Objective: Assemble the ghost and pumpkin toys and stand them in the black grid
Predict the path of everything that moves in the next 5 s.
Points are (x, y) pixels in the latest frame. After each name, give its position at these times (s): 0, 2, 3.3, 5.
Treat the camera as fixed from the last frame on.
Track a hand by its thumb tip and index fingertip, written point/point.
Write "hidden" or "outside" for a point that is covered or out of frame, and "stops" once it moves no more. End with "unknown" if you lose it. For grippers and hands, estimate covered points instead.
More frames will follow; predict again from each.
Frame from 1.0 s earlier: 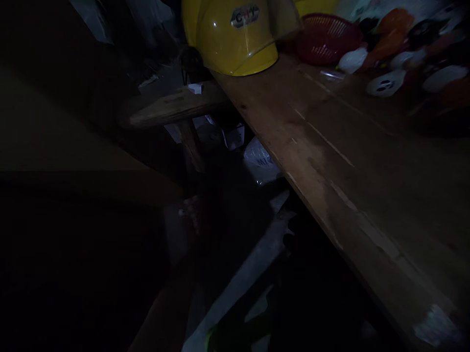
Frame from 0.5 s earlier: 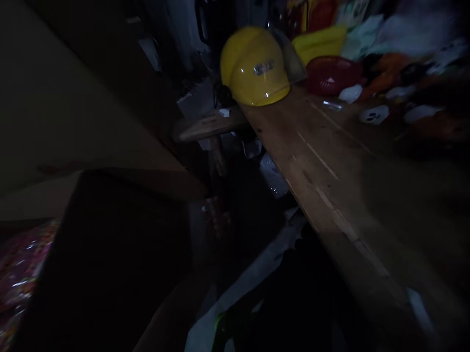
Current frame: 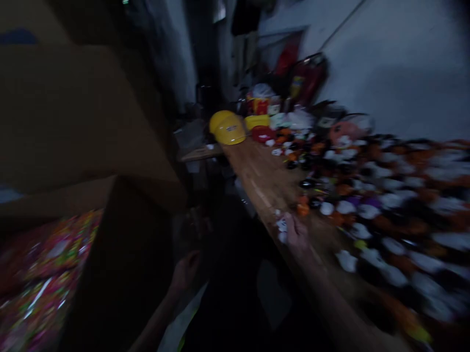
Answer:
white ghost toy: (282, 228) (336, 284) hidden hidden
left hand: (198, 252)/(197, 251) (357, 294)/(346, 286) outside unknown

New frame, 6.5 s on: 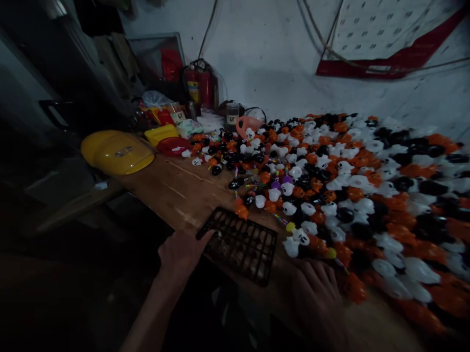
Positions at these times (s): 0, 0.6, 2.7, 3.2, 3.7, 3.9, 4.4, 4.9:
black plastic grid: (239, 244) (251, 241) stops
white ghost toy: hidden (197, 246) hidden hidden (378, 262) (349, 246) (304, 241) (307, 252)
purple toy stick with candy tube: hidden hidden hidden outside outside (469, 209) (332, 244) (320, 257)
purple toy stick with candy tube: hidden hidden hidden hidden outside (448, 249) hidden hidden
left hand: (212, 230)/(197, 235) (199, 250)/(201, 231) unknown
right hand: (300, 277)/(290, 272) (292, 273)/(292, 274) outside outside outside (454, 233)/(422, 239) (371, 261)/(353, 251) (355, 271)/(333, 252)

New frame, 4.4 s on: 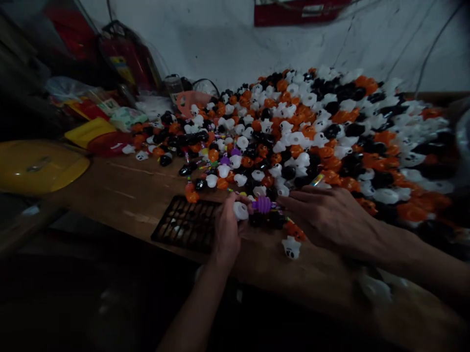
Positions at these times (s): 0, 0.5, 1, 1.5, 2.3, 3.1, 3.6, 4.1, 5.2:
white ghost toy: (240, 210) (245, 219) (257, 225) hidden hidden (251, 233) hidden hidden hidden
purple toy stick with candy tube: (262, 205) (255, 220) (264, 226) (266, 225) (237, 219) (234, 218) (239, 225) hidden (214, 232)
purple toy stick with candy tube: hidden hidden hidden hidden (269, 230) (269, 230) (262, 212) (269, 211) (248, 223)
orange pumpkin toy: hidden hidden hidden hidden hidden hidden hidden (220, 178) (234, 225)
left hand: (237, 194)/(246, 204) (242, 199)/(252, 212) (256, 206)/(263, 223) (261, 208)/(269, 223) (256, 218)/(254, 213) (260, 214)/(258, 205) (261, 218)/(255, 203) (215, 189)/(229, 177) (236, 233)/(239, 213)
right hand: (290, 211)/(279, 206) (282, 223)/(262, 213) (284, 229)/(266, 220) (286, 230)/(270, 220) (263, 221)/(253, 214) (279, 195)/(275, 184) (273, 225)/(275, 232) (282, 215)/(280, 221) (263, 229)/(259, 223)

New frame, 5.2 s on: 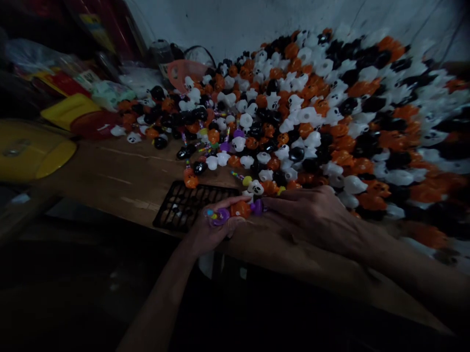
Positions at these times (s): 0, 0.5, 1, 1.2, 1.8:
purple toy stick with candy tube: (220, 216) (229, 217) (240, 226) (241, 230) (239, 238)
purple toy stick with candy tube: (258, 206) (271, 213) (279, 224) (280, 227) (276, 239)
orange pumpkin toy: (240, 209) (254, 215) (261, 223) (262, 224) (260, 234)
left hand: (244, 217)/(246, 197) (253, 218)/(257, 207) (266, 231)/(263, 218) (268, 236)/(267, 221) (266, 244)/(267, 231)
right hand: (274, 212)/(268, 207) (288, 219)/(276, 212) (295, 230)/(279, 225) (296, 236)/(281, 230) (283, 246)/(269, 234)

